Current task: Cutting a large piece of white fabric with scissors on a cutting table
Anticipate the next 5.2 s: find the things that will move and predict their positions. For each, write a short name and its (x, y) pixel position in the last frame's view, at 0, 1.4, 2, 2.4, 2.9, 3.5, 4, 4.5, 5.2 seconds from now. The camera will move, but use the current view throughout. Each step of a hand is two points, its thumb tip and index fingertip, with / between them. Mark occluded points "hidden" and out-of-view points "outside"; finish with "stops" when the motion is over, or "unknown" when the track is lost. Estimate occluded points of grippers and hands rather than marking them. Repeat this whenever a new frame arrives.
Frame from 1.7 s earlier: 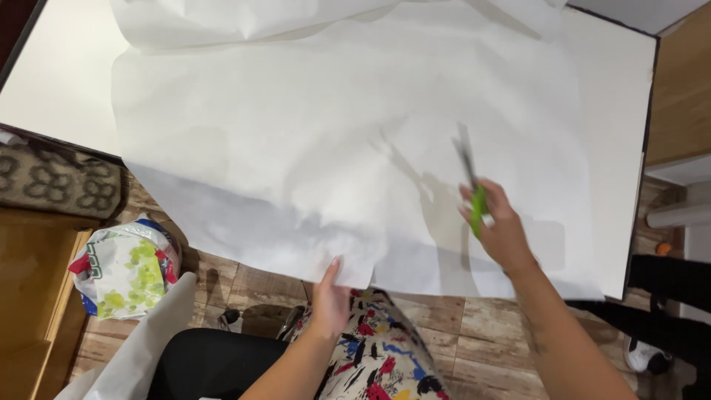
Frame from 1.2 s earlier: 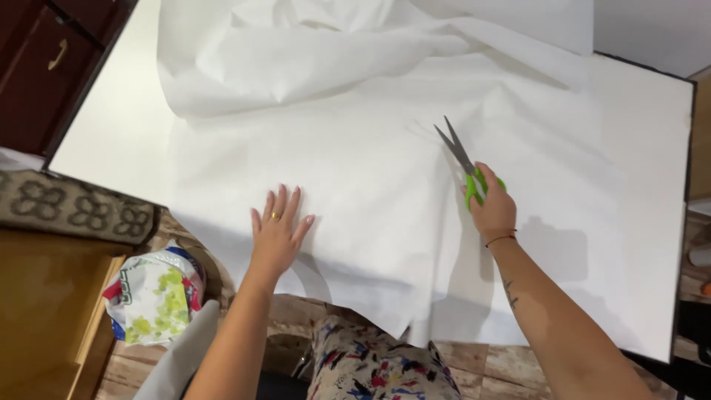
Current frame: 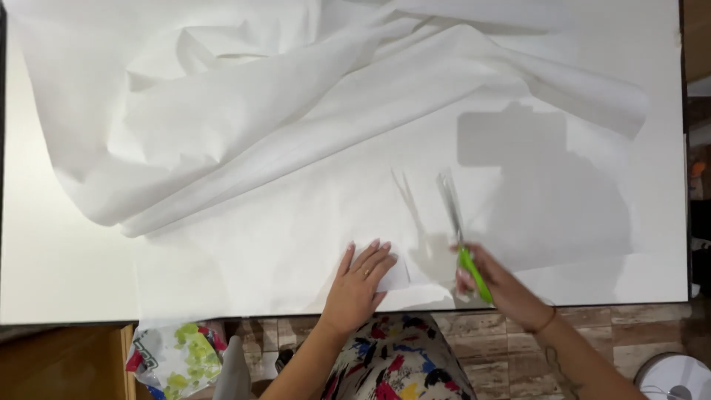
green-handled scissors: (462, 244) (416, 278) (414, 282) (412, 283) (412, 288) (509, 318) (473, 314) (419, 290) (415, 290)
large white fabric sheet: (333, 150) (345, 166) (344, 165) (343, 162) (345, 165) (351, 168) (351, 176) (354, 186) (355, 183)
left hand: (389, 283)/(395, 256) (402, 284)/(404, 283) (401, 288)/(403, 287) (398, 291)/(400, 290) (397, 295)/(400, 295) (390, 303)/(392, 297) (384, 300)/(390, 284) (403, 324)/(406, 319) (406, 333)/(404, 330)
right hand: (461, 267)/(451, 246) (413, 297)/(401, 290) (406, 304)/(398, 299) (403, 308)/(396, 300) (403, 313)/(395, 297) (543, 335)/(505, 318) (491, 327)/(458, 322) (425, 312)/(407, 298) (406, 313)/(398, 305)

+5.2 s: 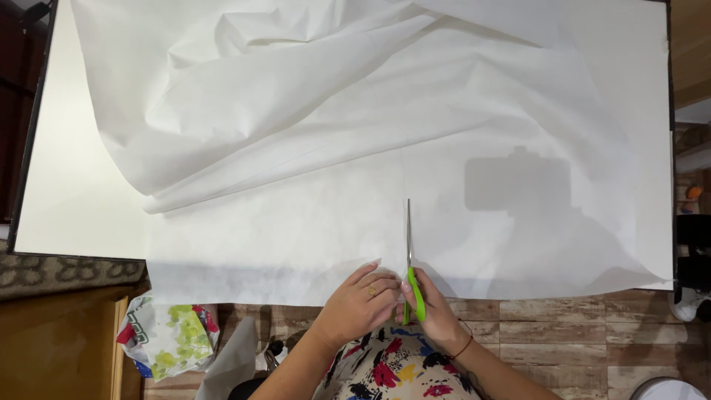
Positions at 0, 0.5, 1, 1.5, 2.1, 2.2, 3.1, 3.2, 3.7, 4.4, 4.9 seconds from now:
green-handled scissors: (410, 264) (410, 266) (409, 262) (411, 244) (410, 251) (409, 250) (410, 235) (410, 236) (412, 230) (419, 238) (423, 256)
large white fabric sheet: (361, 153) (360, 151) (357, 148) (357, 141) (354, 143) (354, 143) (356, 150) (357, 150) (361, 156) (374, 164) (377, 192)
left hand: (398, 299)/(396, 296) (395, 301)/(395, 298) (394, 305)/(395, 302) (392, 308)/(391, 313) (392, 312)/(389, 316) (391, 313)/(388, 317) (395, 330)/(391, 333) (396, 330)/(393, 333) (405, 350)/(399, 353) (421, 361)/(415, 364) (433, 390)/(424, 399)
right hand: (400, 284)/(392, 280) (398, 287)/(392, 278) (398, 282)/(392, 273) (401, 261)/(396, 265) (399, 267)/(396, 268) (399, 267)/(396, 269) (401, 250)/(397, 255) (400, 250)/(396, 254) (402, 243)/(401, 251) (410, 253)/(409, 261) (416, 272)/(410, 271)

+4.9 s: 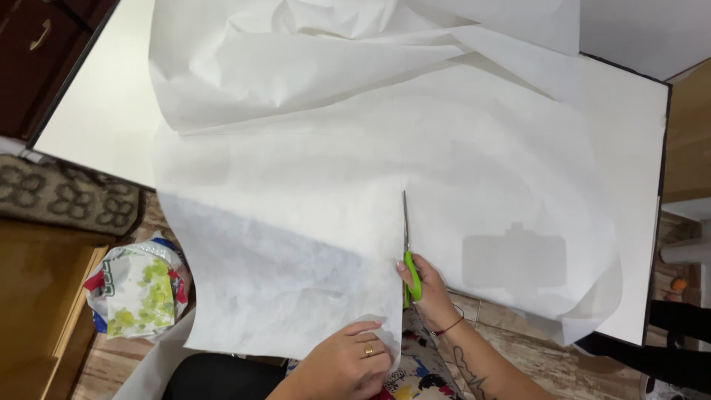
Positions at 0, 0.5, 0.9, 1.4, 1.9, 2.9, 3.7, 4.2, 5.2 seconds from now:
green-handled scissors: (408, 250) (411, 246) (410, 249) (408, 229) (408, 231) (406, 211) (399, 230) (400, 226) (396, 214)
large white fabric sheet: (380, 169) (378, 186) (380, 185) (379, 186) (379, 187) (382, 181) (380, 149) (372, 133) (373, 131)
left hand: (389, 366)/(379, 372) (394, 392)/outside (393, 392)/outside (389, 396)/outside (389, 397)/outside outside (378, 218)/(373, 185) (374, 216)/(359, 179) (377, 223)/(358, 184)
right hand: (397, 262)/(392, 262) (402, 259)/(396, 262) (400, 263)/(396, 266) (397, 241)/(398, 249) (397, 242)/(403, 256) (394, 222)/(392, 230) (389, 240)/(387, 243) (390, 238)/(385, 239) (385, 224)/(384, 228)

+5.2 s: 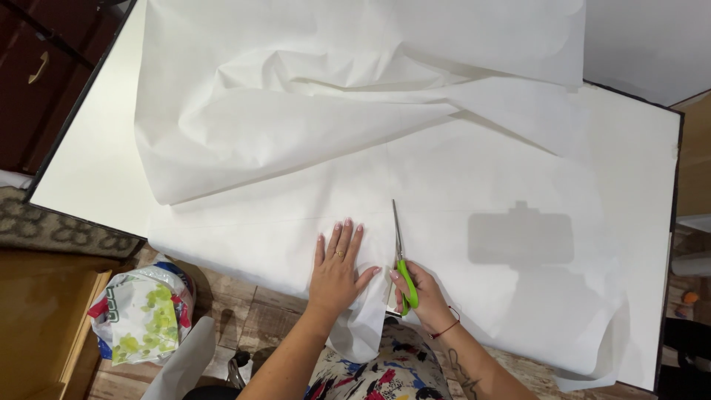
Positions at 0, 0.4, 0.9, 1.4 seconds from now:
green-handled scissors: (401, 258) (399, 239) (397, 238) (411, 256)
right hand: (389, 270)/(389, 271) (389, 251)/(388, 252) (387, 249)/(387, 252) (410, 271)/(397, 266)

